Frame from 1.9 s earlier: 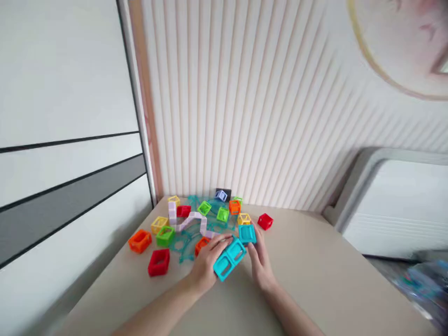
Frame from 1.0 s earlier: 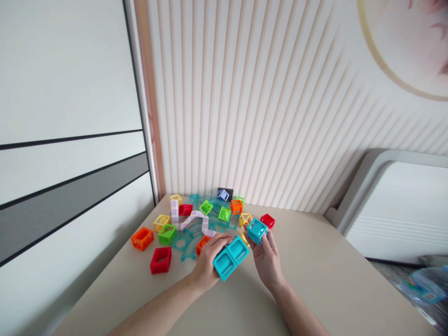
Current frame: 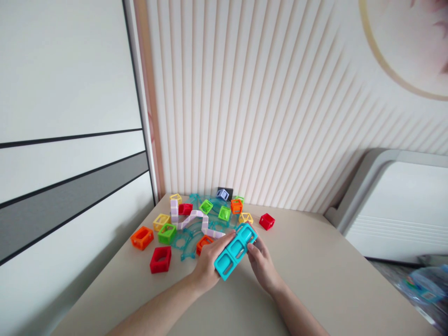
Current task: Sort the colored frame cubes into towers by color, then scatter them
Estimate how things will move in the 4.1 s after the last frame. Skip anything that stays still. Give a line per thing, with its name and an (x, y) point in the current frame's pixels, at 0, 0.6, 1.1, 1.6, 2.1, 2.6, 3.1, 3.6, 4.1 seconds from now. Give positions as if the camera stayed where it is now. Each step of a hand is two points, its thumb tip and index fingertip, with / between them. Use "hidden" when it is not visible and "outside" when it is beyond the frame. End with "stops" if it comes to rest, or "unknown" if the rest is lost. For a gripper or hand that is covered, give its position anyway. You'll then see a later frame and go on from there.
teal two-cube stack: (230, 257) (230, 254) (238, 247) (231, 251) (229, 251) (229, 253) (229, 252) (236, 248) (239, 256)
teal frame cube: (246, 234) (245, 232) (252, 226) (252, 235) (250, 236) (253, 238) (252, 237) (251, 225) (242, 227)
left hand: (232, 257)/(235, 233) (228, 250)/(235, 233) (235, 249)/(240, 235) (235, 252)/(238, 255) (230, 246)/(229, 253) unknown
right hand: (249, 241)/(244, 228) (247, 241)/(240, 232) (256, 236)/(246, 233) (253, 244)/(241, 237) (250, 247)/(238, 238) (249, 249)/(238, 244) (251, 251)/(236, 244) (249, 244)/(241, 246) (247, 244)/(238, 235)

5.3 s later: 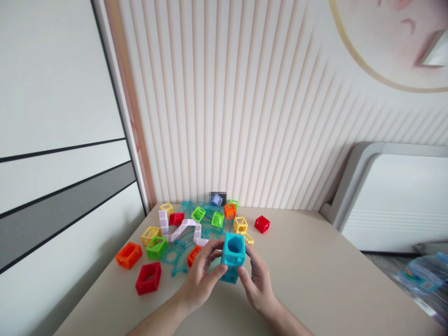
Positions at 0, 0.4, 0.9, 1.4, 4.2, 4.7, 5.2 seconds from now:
teal two-cube stack: (232, 268) (225, 258) (231, 250) (229, 249) (298, 206) stops
teal frame cube: (234, 248) (222, 232) (223, 228) (230, 223) (303, 195) stops
left hand: (226, 264)/(227, 243) (220, 248)/(218, 237) (221, 249)/(218, 235) (222, 247)/(221, 243) unknown
right hand: (238, 266)/(238, 244) (230, 263)/(234, 238) (228, 261)/(234, 238) (233, 255)/(237, 235) (297, 212)/(306, 209) (268, 223)/(267, 217) (244, 242)/(244, 229)

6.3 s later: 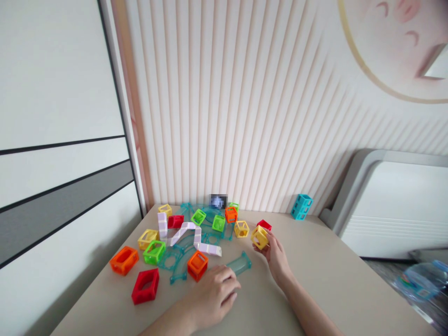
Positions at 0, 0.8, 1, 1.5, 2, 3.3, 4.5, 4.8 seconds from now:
yellow frame cube: (260, 238) (232, 260) (231, 262) (235, 266) (236, 266) (235, 265) (220, 255) (220, 257)
yellow frame cube: (242, 229) (242, 229) (242, 229) (242, 231) (247, 238) (259, 235) (237, 258) (238, 262)
orange frame cube: (231, 215) (231, 215) (231, 215) (231, 215) (237, 227) (244, 237) stops
left hand: (232, 294)/(239, 294) (233, 267)/(231, 255) (234, 267)/(232, 259) (237, 272)/(234, 262) (237, 274)/(235, 261) (236, 272)/(235, 260) (221, 252)/(220, 242) (226, 257)/(228, 250)
right hand: (266, 232)/(259, 230) (247, 249)/(234, 242) (244, 238)/(240, 226) (243, 240)/(241, 229) (249, 241)/(243, 231) (263, 245)/(249, 232) (236, 267)/(236, 245) (235, 277)/(235, 252)

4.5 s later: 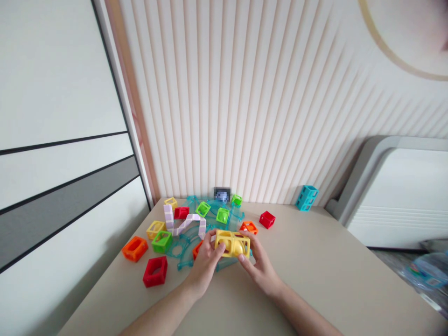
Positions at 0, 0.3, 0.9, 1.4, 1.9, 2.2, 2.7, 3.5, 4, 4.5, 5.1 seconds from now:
yellow frame cube: (224, 244) (224, 246) (227, 252) (229, 258) (234, 263) (234, 263) (236, 261) (239, 249) (236, 259) stops
yellow frame cube: (241, 246) (242, 251) (248, 243) (247, 248) (253, 247) (254, 246) (254, 244) (256, 236) (252, 239) stops
yellow frame cube: (170, 203) (170, 203) (170, 203) (170, 203) (170, 203) (170, 203) (171, 204) (213, 216) (229, 238) stops
left hand: (224, 241)/(224, 232) (229, 245)/(231, 240) (234, 251)/(234, 245) (240, 262)/(232, 241) (239, 281)/(227, 231) (165, 185)/(165, 182) (174, 197)/(172, 195) (217, 218)/(206, 200) (233, 240)/(224, 227) (233, 245)/(225, 223) (227, 242)/(229, 227)
right hand: (240, 255)/(240, 234) (239, 264)/(238, 241) (250, 251)/(250, 236) (245, 259)/(250, 230) (250, 258)/(254, 227) (250, 255)/(252, 228) (249, 255)/(252, 229) (253, 237)/(255, 221) (247, 245)/(250, 225) stops

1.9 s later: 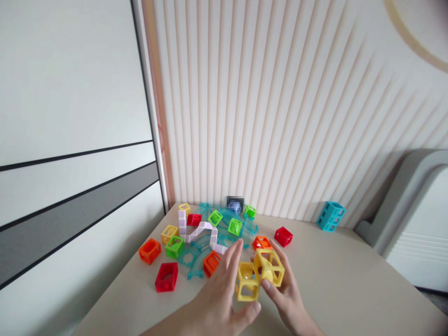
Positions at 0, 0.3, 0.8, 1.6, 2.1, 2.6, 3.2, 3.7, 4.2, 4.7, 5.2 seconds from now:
yellow frame cube: (246, 282) (247, 281) (248, 280) (252, 266) (249, 278) (248, 278) (249, 281) (259, 281) (255, 288) (256, 288) outside
yellow frame cube: (269, 267) (269, 266) (268, 265) (271, 254) (266, 257) (264, 258) (265, 259) (266, 256) (263, 260) (258, 253) (257, 252)
yellow frame cube: (184, 208) (184, 208) (185, 210) (226, 226) (242, 252) (246, 252) (243, 253) (238, 257) stops
left hand: (252, 303)/(241, 245) (182, 192)/(181, 189) (187, 204)/(186, 201) (231, 230)/(220, 209) (246, 256)/(237, 239) (246, 261)/(238, 236) (240, 256)/(242, 240) (233, 251)/(239, 248) (244, 261)/(239, 244) (248, 264)/(239, 259) (250, 260)/(241, 255)
right hand: (265, 278)/(269, 243) (265, 275)/(267, 244) (263, 274)/(267, 246) (268, 255)/(270, 237) (261, 263)/(265, 241) (261, 260)/(263, 240) (262, 260)/(261, 240) (265, 255)/(263, 239) (259, 262)/(258, 241) (259, 259)/(254, 242) (257, 256)/(255, 240)

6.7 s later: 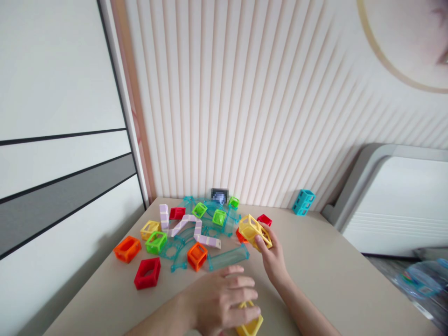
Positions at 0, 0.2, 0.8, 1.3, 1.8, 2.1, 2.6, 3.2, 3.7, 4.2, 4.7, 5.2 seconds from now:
yellow frame cube: (249, 320) (251, 318) (246, 296) (228, 258) (231, 257) (233, 256) (227, 266) (239, 253) (235, 262) (232, 269) (228, 278) (228, 281)
yellow frame cube: (262, 238) (264, 237) (267, 239) (258, 249) (254, 247) (256, 248) (252, 255) (265, 249) (260, 253) (256, 257) (253, 260) (252, 261)
yellow frame cube: (249, 228) (251, 226) (255, 227) (241, 241) (239, 240) (240, 238) (234, 248) (248, 235) (244, 242) (239, 247) (235, 255) (233, 257)
yellow frame cube: (150, 230) (150, 230) (150, 230) (150, 230) (150, 230) (150, 230) (150, 230) (150, 230) (150, 230) (153, 226) (148, 225) (150, 213)
left hand: (244, 335)/(269, 317) outside (250, 326)/(264, 297) (236, 262)/(225, 233) (233, 254)/(227, 234) (237, 261)/(235, 237) (240, 266)/(238, 248) (218, 239)/(221, 223) (149, 227)/(147, 223) (158, 228)/(153, 228) (156, 226)/(148, 226) (152, 219)/(150, 218)
right hand: (257, 233)/(256, 225) (258, 231)/(257, 222) (262, 231)/(260, 224) (250, 247)/(247, 234) (247, 245)/(242, 235) (250, 241)/(243, 233) (243, 257)/(239, 242) (261, 241)/(252, 233) (255, 243)/(247, 236) (250, 249)/(242, 240) (246, 257)/(239, 246) (245, 258)/(238, 246)

